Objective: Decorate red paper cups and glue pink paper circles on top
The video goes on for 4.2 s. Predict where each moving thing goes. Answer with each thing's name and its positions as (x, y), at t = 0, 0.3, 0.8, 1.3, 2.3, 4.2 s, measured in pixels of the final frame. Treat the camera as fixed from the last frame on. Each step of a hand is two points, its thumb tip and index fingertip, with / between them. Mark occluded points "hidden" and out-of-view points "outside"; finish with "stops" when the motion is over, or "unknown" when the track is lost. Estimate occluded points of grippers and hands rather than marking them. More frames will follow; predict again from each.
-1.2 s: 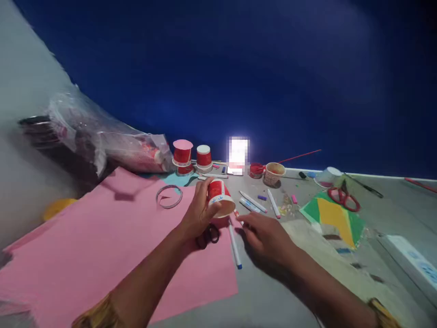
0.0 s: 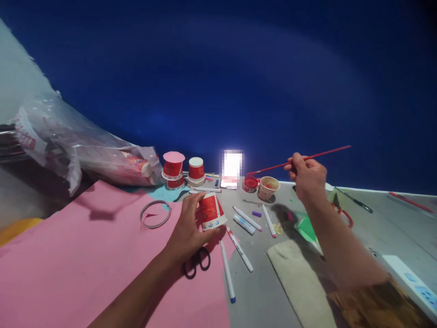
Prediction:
red paper cup with blue-patterned white rim: (212, 211) (214, 215) (219, 218) (220, 219) stops
long red paintbrush: (298, 160) (282, 200) (279, 207) (275, 209) (276, 208) (300, 149)
left hand: (219, 224)/(209, 194) (225, 232)/(214, 197) (229, 237)/(219, 201) (228, 239)/(220, 202) (228, 240)/(220, 203) (219, 230)/(210, 205)
right hand: (293, 150)/(291, 163) (287, 189)/(278, 194) (279, 196)/(275, 202) (275, 197)/(270, 204) (279, 195)/(276, 202) (289, 151)/(294, 162)

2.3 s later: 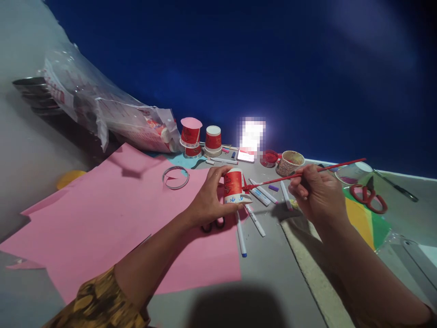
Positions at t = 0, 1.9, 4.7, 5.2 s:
long red paintbrush: (304, 174) (341, 114) (341, 123) (334, 122)
left hand: (242, 205)/(236, 170) (233, 196)/(224, 174) unknown
right hand: (306, 163)/(299, 173) (323, 118)/(326, 133) (339, 113)/(342, 129) (338, 111)/(333, 125)

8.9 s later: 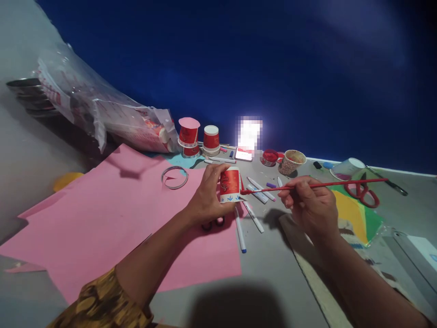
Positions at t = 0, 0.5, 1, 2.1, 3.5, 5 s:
long red paintbrush: (314, 186) (314, 188) (313, 187) (314, 187) (310, 190) (297, 184)

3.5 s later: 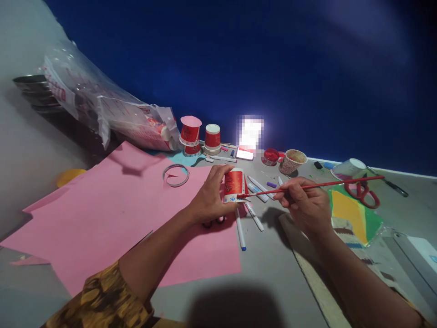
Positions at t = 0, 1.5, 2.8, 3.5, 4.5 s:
red paper cup with blue-patterned white rim: (235, 185) (234, 184) (231, 177) (232, 179) (224, 171)
long red paintbrush: (311, 187) (296, 182) (291, 125) (316, 138) (308, 161)
left hand: (236, 203)/(238, 169) (233, 203)/(237, 167) (234, 188)/(227, 160) (240, 188)/(229, 162) (227, 184)/(222, 156)
right hand: (290, 182)/(283, 188) (295, 175)/(289, 181) (274, 139)/(275, 143) (312, 137)/(313, 143) (248, 220)/(253, 208)

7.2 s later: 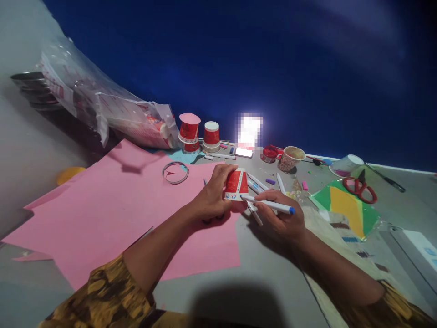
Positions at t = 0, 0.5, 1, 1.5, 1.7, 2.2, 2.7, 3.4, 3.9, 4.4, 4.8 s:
red paper cup with blue-patterned white rim: (236, 186) (236, 186) (236, 186) (237, 187) (237, 186) (236, 185) (228, 178) (230, 172) (230, 172) (229, 171) (232, 174)
long red paintbrush: (305, 157) (305, 157) (305, 157) (305, 157) (305, 157) (305, 157) (305, 157) (305, 157) (305, 157) (317, 145) (341, 121)
white marker with blue end: (268, 204) (269, 206) (270, 205) (269, 206) (269, 206) (274, 207) (258, 217) (242, 221) stops
left hand: (241, 204)/(241, 168) (242, 204)/(240, 168) (240, 204)/(240, 169) (241, 204)/(241, 170) (241, 203)/(241, 169) (239, 201)/(239, 168) (221, 192)/(230, 161) (233, 186)/(227, 158) (231, 183)/(224, 157) (230, 183)/(224, 157) (234, 190)/(229, 159)
right hand: (258, 203)/(254, 203) (258, 205)/(253, 206) (260, 204)/(257, 204) (258, 205)/(254, 205) (260, 204)/(256, 204) (263, 205)/(259, 205) (249, 215)/(243, 212) (273, 179)/(272, 184) (309, 146)/(303, 149) unknown

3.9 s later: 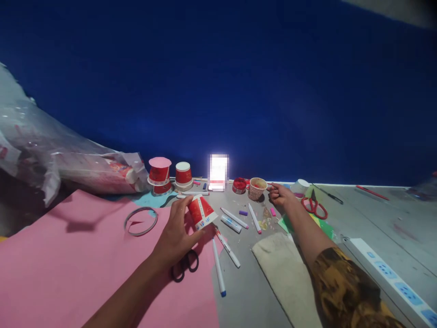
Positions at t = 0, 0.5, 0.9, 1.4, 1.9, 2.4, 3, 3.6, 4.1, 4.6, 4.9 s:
red paper cup with blue-patterned white rim: (202, 212) (202, 211) (205, 215) (205, 218) stops
long red paintbrush: (268, 185) (269, 179) (272, 168) (244, 194) (241, 198) (244, 197) (244, 196) (242, 198) (243, 197) (247, 195) (258, 192)
left hand: (204, 224)/(196, 197) (203, 225)/(196, 197) (208, 231)/(201, 199) (206, 236)/(203, 201) stops

